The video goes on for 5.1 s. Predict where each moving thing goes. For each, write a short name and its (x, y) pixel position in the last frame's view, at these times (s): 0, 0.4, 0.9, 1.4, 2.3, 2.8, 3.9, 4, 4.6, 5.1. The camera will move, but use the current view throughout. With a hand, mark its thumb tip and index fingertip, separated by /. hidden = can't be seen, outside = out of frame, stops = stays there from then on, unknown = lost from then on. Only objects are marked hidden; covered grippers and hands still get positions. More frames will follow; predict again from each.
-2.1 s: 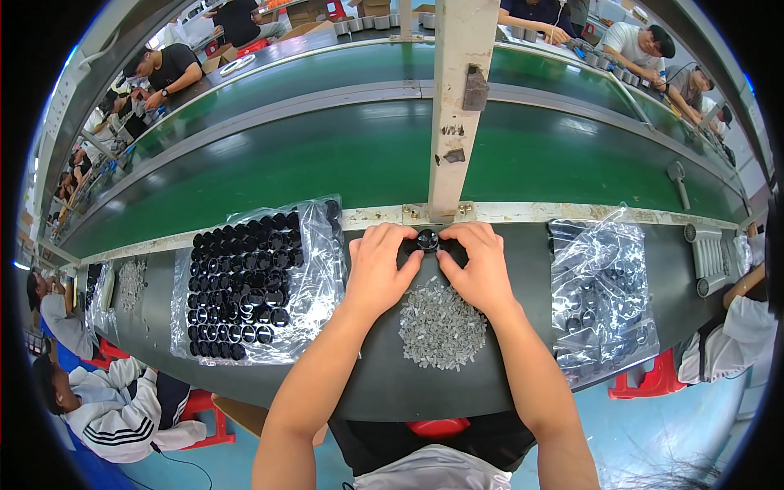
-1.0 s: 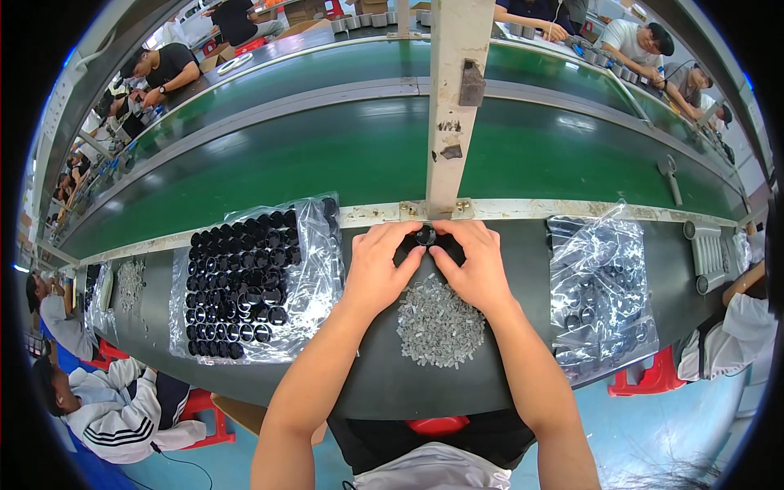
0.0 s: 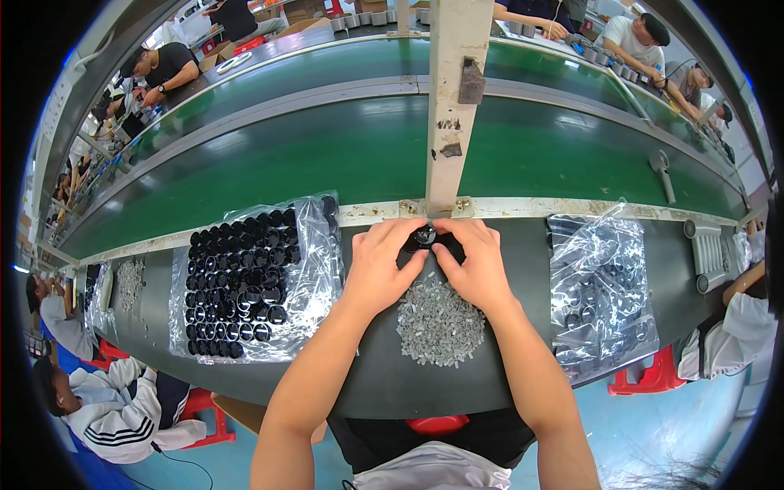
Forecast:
left hand: (423, 254)/(423, 222) (413, 239)/(405, 220) (403, 241)/(402, 218) (411, 253)/(411, 225) (395, 250)/(400, 221) (396, 240)/(397, 222) unknown
right hand: (439, 248)/(437, 223) (443, 242)/(438, 222) (436, 253)/(434, 227) (434, 261)/(438, 235) (450, 242)/(449, 225) (454, 239)/(451, 227) (433, 283)/(428, 274) (433, 286)/(429, 277) (438, 260)/(442, 255) (440, 255)/(431, 246)

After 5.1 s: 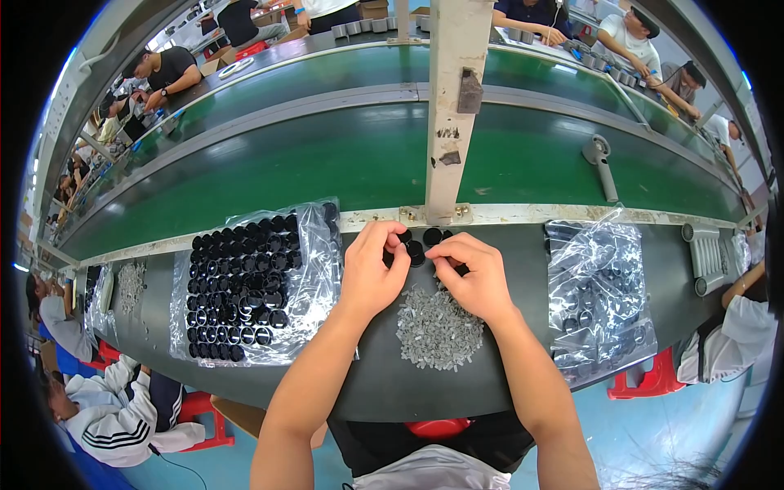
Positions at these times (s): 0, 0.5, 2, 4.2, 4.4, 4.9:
grey hair dryer housing: (600, 160) (600, 160) (567, 150) (366, 248) (362, 233) (339, 228)
left hand: (400, 247)/(401, 230) (399, 250)/(401, 233) (568, 195)/(558, 182) (407, 289)/(393, 257) (405, 266)/(402, 247) (381, 241)/(387, 228)
right hand: (439, 260)/(431, 252) (442, 260)/(432, 254) (410, 255)/(409, 246) (420, 300)/(384, 263) (401, 295)/(375, 262) (301, 285)/(299, 279)

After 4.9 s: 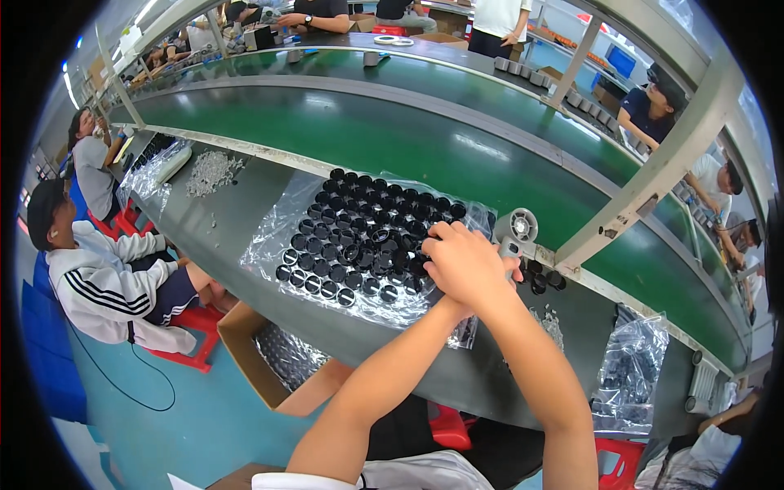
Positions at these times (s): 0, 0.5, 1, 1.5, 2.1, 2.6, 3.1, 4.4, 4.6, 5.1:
grey hair dryer housing: (514, 238) (515, 235) (514, 262) (525, 277) (528, 277) (529, 277) (527, 277) (537, 290) (539, 291) (546, 294)
round black cap: hidden (508, 253) (549, 282) (562, 278) (558, 278) (556, 277) (552, 276) (544, 304) (546, 305) (551, 310)
left hand: (517, 263)/(519, 254) (518, 273)/(511, 243) (518, 279)/(508, 245) (524, 301)/(510, 247) (523, 304)/(510, 244) (526, 303)/(512, 244) (526, 302)/(510, 247) (526, 309)/(525, 273) (523, 310)/(525, 271) (526, 321)/(532, 263)
right hand: (432, 265)/(433, 260) (520, 253)/(509, 253) (538, 296)/(548, 277) (552, 291)/(561, 272) (543, 293)/(553, 276) (535, 293)/(547, 277) (533, 294)/(540, 276) (534, 307)/(535, 271) (525, 317)/(537, 270) (532, 318)/(540, 268)

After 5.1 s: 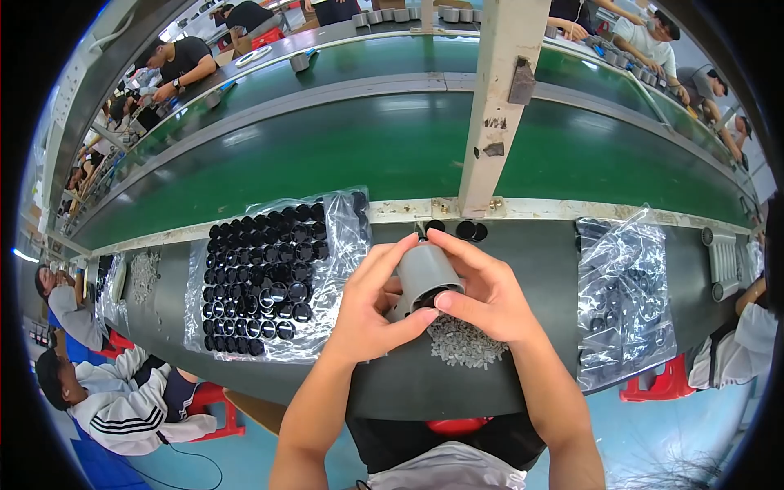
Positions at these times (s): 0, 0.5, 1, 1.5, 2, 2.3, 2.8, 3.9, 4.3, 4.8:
grey hair dryer housing: (424, 277) (422, 274) (423, 279) (472, 274) (376, 126) (374, 117) (321, 132) stops
round black cap: (435, 299) (434, 296) (438, 290) (503, 268) (385, 105) (375, 97) (320, 117) stops
round black cap: hidden hidden hidden hidden (422, 246) (422, 246) hidden (443, 243) stops
round black cap: hidden hidden hidden hidden (446, 246) (446, 246) (446, 246) (458, 249) (462, 250) (465, 253)
left hand: (431, 308)/(414, 234) (433, 304)/(419, 238) (426, 296)/(421, 243) (412, 318)/(413, 296) (340, 138)/(360, 157) (361, 137)/(369, 146) (415, 209)/(408, 190) (435, 260)/(445, 229) (436, 260)/(444, 240) (442, 262)/(437, 220)
right hand: (433, 304)/(429, 235) (440, 293)/(431, 232) (431, 313)/(425, 238) (472, 255)/(471, 205) (469, 234)/(471, 214) (473, 230)/(475, 217) (490, 221)/(489, 213) (459, 257)/(461, 223) (471, 254)/(464, 222) (478, 251)/(467, 224)

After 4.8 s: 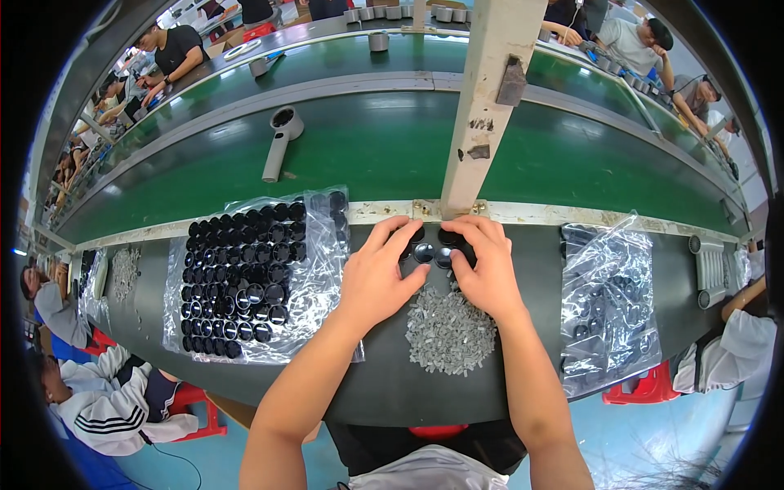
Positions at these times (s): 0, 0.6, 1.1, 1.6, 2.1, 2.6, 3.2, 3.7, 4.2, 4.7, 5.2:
round black cap: (445, 257) (441, 265) (440, 264) (439, 263) (439, 262) (440, 262) (439, 265) (437, 267) stops
left hand: (421, 266)/(417, 223) (411, 264)/(413, 221) (401, 262)/(411, 225) (404, 263)/(414, 229) (404, 264)/(413, 227) (392, 255)/(398, 220) (393, 252)/(399, 224) stops

